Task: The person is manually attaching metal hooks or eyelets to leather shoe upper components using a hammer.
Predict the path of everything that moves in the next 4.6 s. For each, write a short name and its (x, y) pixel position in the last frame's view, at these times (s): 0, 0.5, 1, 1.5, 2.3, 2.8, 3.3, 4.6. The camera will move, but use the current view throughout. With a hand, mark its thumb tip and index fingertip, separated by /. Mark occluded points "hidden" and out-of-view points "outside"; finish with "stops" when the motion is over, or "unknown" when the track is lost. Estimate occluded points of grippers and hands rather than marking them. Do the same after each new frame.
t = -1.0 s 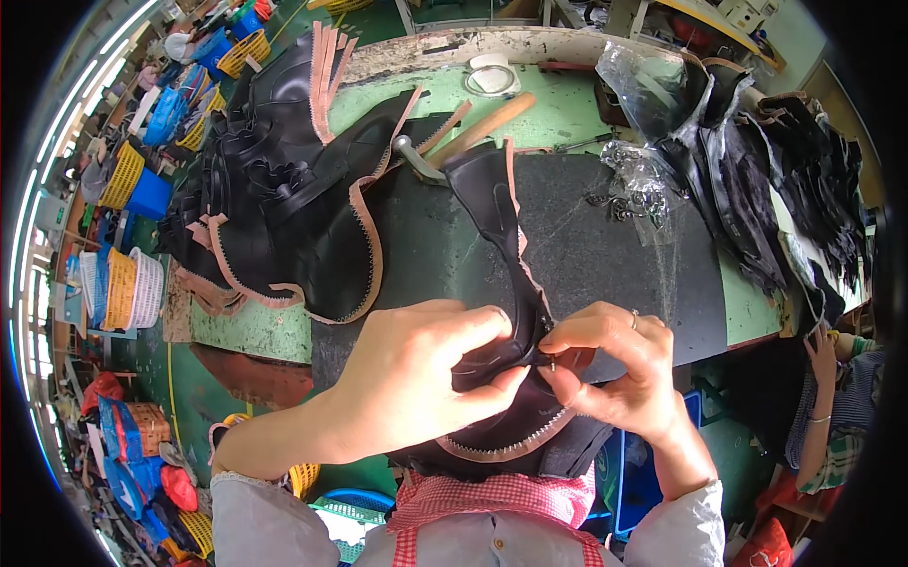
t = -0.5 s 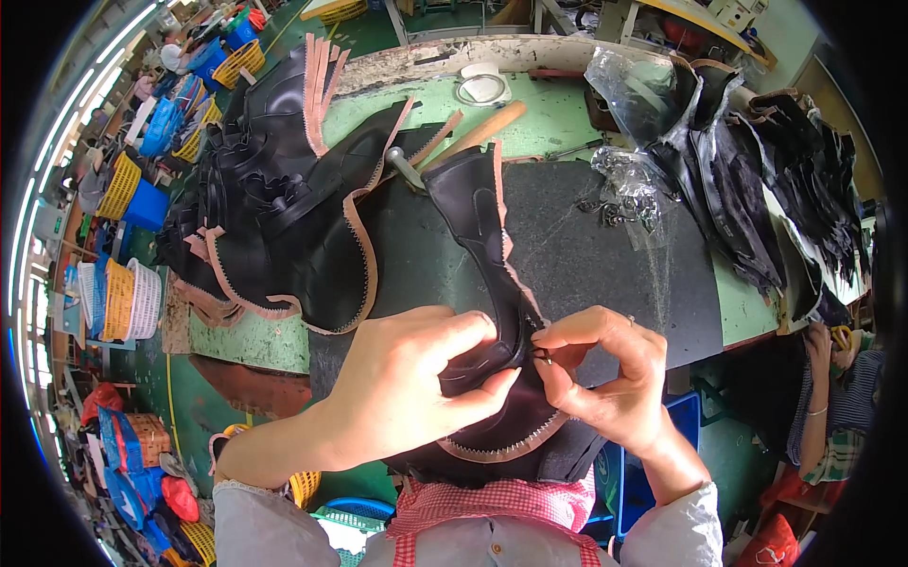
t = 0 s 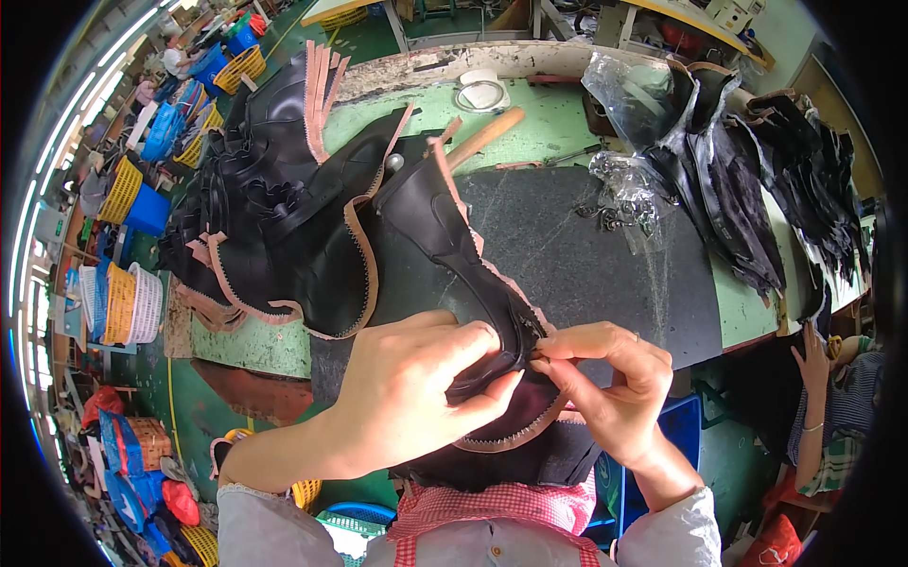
black leather shoe upper with pink trim: (504, 319) (505, 314) (481, 304) (463, 302) (513, 300) (527, 312) (544, 383) (496, 388)
left hand: (507, 377)/(483, 360) (507, 374)/(483, 361) (507, 372)/(491, 360) (500, 366)/(497, 354) (506, 364)/(496, 342) (497, 375)/(486, 354) (501, 404)/(501, 390) (480, 377)/(475, 347)
right hand: (546, 362)/(545, 345) (544, 365)/(547, 348) (536, 354)/(545, 340) (533, 351)/(544, 340) (554, 363)/(549, 339) (533, 380)/(543, 365) (551, 413)/(547, 364) (526, 410)/(534, 381)

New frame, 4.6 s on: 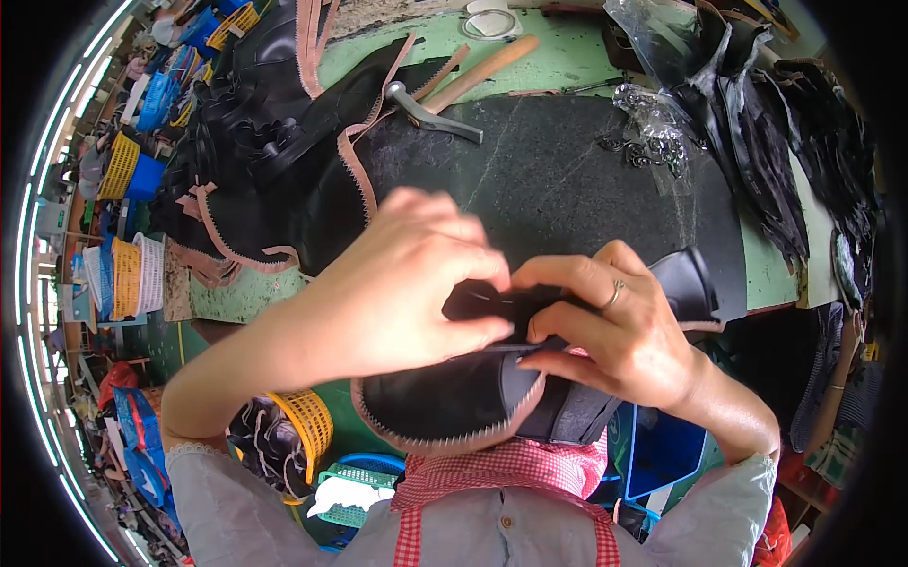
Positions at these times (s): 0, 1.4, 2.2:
black leather shoe upper with pink trim: (511, 340) (513, 355) (527, 349)
left hand: (493, 326)/(487, 291) (485, 358)/(490, 334) (505, 348)/(503, 326)

